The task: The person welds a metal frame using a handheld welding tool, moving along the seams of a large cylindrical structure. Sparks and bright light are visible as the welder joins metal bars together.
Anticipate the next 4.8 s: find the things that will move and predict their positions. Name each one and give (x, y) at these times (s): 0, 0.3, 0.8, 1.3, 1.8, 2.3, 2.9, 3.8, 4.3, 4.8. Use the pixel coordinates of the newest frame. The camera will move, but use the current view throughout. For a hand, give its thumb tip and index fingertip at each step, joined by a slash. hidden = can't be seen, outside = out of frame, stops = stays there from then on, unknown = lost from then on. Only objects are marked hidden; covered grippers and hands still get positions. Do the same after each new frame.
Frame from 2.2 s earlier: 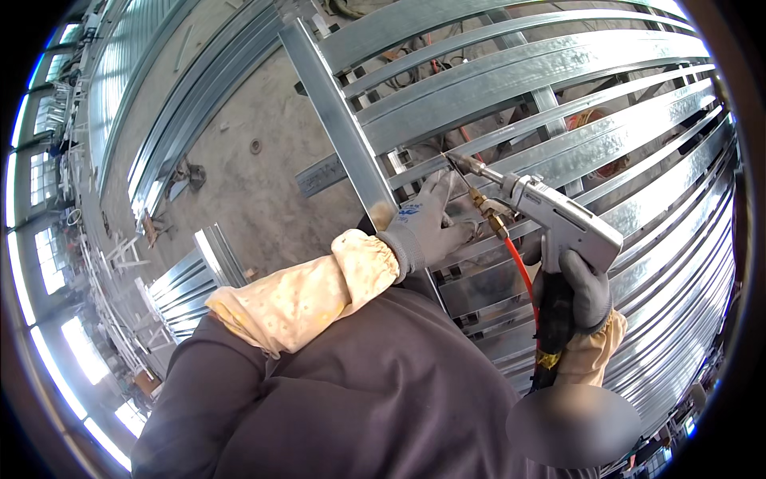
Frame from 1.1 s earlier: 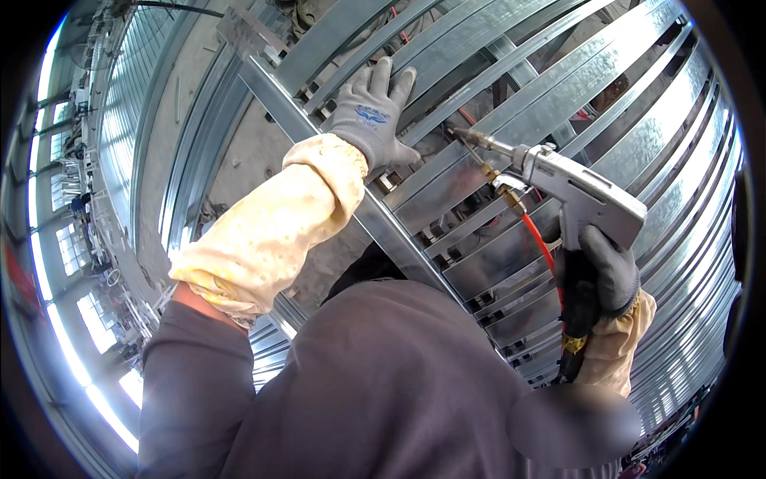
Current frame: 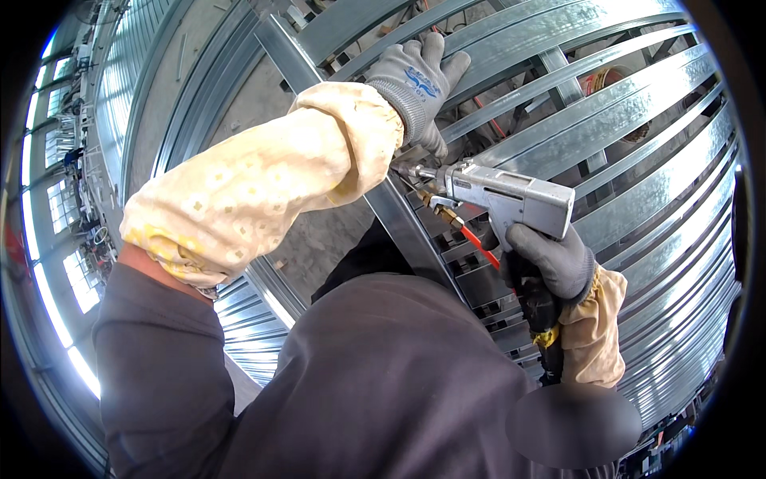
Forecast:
silver handheld laser welding gun: (509, 195) (506, 195) (507, 193) (508, 197) (511, 203) (513, 207) (581, 269) (561, 327) (543, 321) (542, 295)
left hand: (433, 142)/(454, 52) (433, 143)/(453, 52) (431, 141)/(453, 52) (433, 139)/(453, 49) (433, 140)/(454, 50) (433, 139)/(454, 48) (452, 127)/(452, 62) (481, 222)/(515, 141) (472, 216)/(510, 139) (468, 219)/(510, 139)
right hand: (513, 227)/(497, 206) (510, 228)/(497, 205) (509, 229)/(495, 208) (512, 230)/(498, 212) (515, 236)/(500, 208) (519, 240)/(503, 215) (577, 304)/(567, 271) (553, 358)/(546, 327) (539, 351)/(531, 320) (541, 325)/(529, 299)

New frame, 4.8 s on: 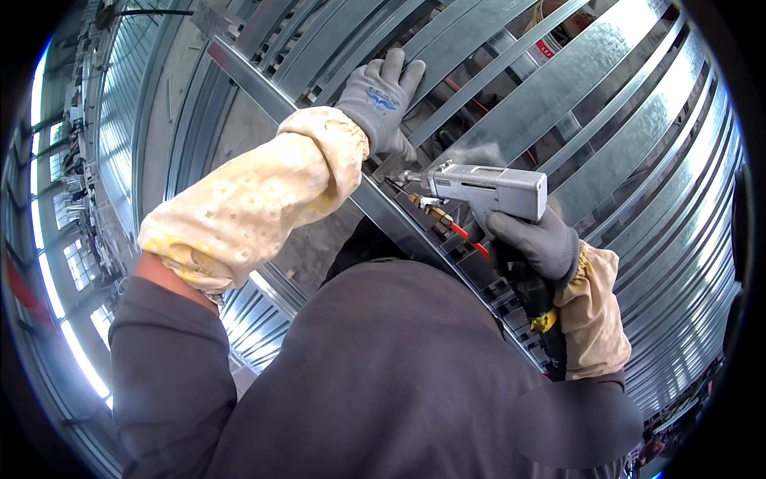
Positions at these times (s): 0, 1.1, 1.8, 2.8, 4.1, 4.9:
silver handheld laser welding gun: (486, 189) (472, 182) (473, 186) (475, 193) (469, 185) (469, 185)
left hand: (404, 147)/(415, 61) (400, 143)/(412, 63) (400, 144)/(411, 61) (398, 144)/(410, 61) (410, 279)/(412, 204) (412, 279)/(414, 206)
right hand: (492, 221)/(478, 202) (475, 213)/(465, 194) (475, 216)/(466, 199) (478, 222)/(470, 197) (475, 215)/(467, 193) (475, 212)/(466, 202)

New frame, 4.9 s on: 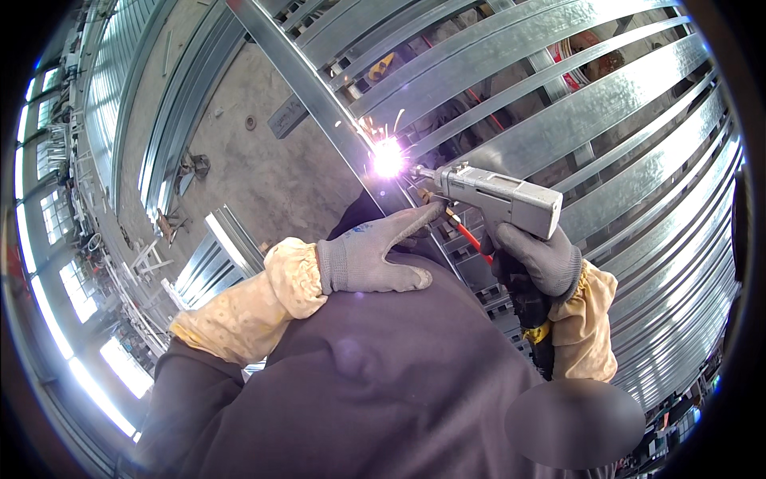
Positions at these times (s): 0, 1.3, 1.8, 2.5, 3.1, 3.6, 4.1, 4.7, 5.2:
silver handheld laser welding gun: (498, 195) (506, 208) (507, 212) (503, 136) (471, 109) (477, 124) (481, 125) (469, 110) (469, 112)
right hand: (502, 224)/(489, 211) (508, 237)/(494, 224) (508, 241)/(495, 226) (516, 167)/(495, 158) (482, 128)/(466, 132) (485, 151)/(469, 132) (485, 155)/(469, 136) (472, 134)/(460, 130) (473, 135)/(460, 129)

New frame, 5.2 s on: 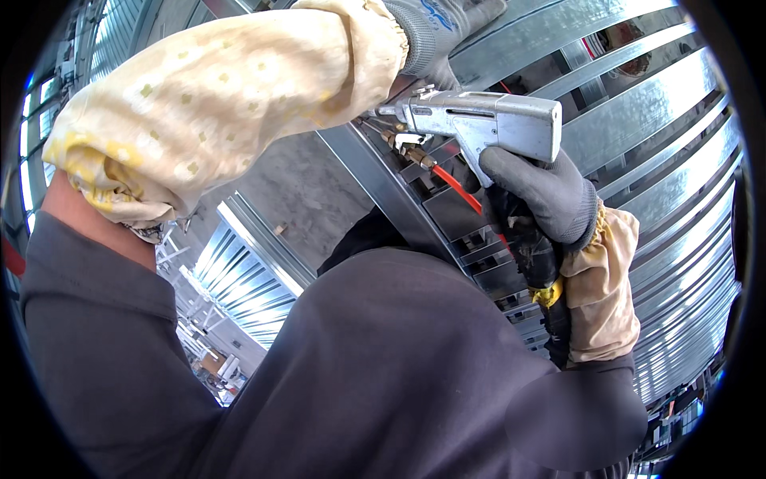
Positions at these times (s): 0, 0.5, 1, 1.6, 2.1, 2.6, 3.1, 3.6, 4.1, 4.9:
silver handheld laser welding gun: (481, 122) (483, 124) (484, 126) (488, 130) (492, 134) (495, 139) (498, 144) (500, 149) (503, 151) (514, 158)
right hand: (486, 155)/(472, 138) (486, 155)/(474, 144) (487, 160)/(473, 153) (492, 163)/(479, 163) (493, 171)/(481, 165) (499, 173)/(484, 166) (501, 180)/(486, 165) (505, 182)/(490, 174) (506, 185)/(490, 161) (514, 190)/(501, 169)

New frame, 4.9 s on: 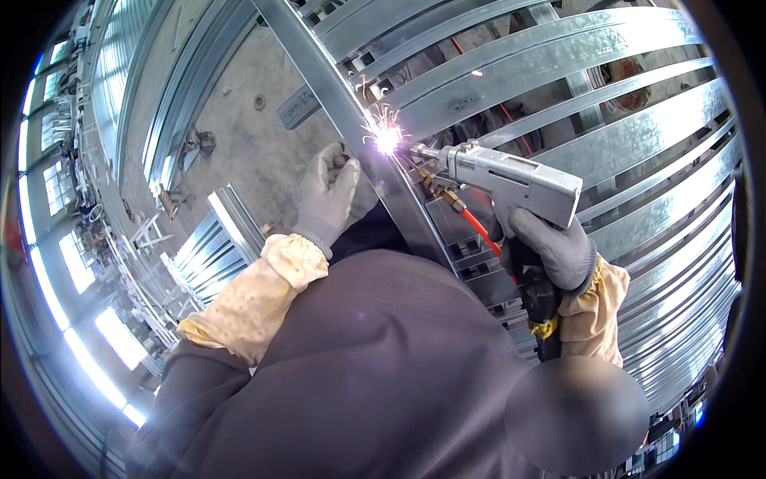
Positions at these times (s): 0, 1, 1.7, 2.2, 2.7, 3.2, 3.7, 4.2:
silver handheld laser welding gun: (512, 180) (518, 191) (528, 180) (493, 139) (488, 140) (579, 185) (600, 300) (581, 288)
left hand: (353, 165)/(347, 150) (370, 164)/(368, 159) (368, 157)/(365, 156) (362, 167)/(356, 165) (366, 173)/(361, 170) (381, 158)/(370, 153) (450, 215)/(416, 158) (464, 194)/(464, 114)
right hand: (511, 212)/(497, 191) (521, 217)/(505, 211) (529, 216)/(516, 187) (493, 175)/(479, 153) (491, 171)/(477, 172) (577, 234)/(563, 224) (589, 328)/(582, 305) (572, 316)/(567, 287)

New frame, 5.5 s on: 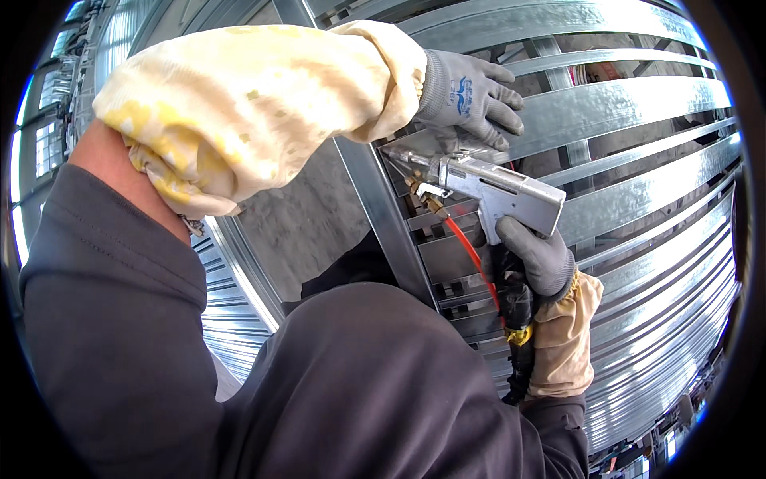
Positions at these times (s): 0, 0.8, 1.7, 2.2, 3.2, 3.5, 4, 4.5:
silver handheld laser welding gun: (500, 192) (491, 190) (489, 196) (489, 201) (488, 211) (488, 211) (489, 216) (492, 222)
left hand: (447, 137)/(505, 147) (450, 135)/(498, 145) (442, 135)/(496, 142) (439, 138)/(493, 144) (430, 135)/(490, 138) stops
right hand: (501, 223)/(485, 200) (491, 219)/(480, 202) (487, 229)/(475, 202) (486, 236)/(475, 209) (487, 242)/(475, 218) (486, 245)/(475, 210) (487, 249)/(476, 216) (486, 254)/(475, 228)

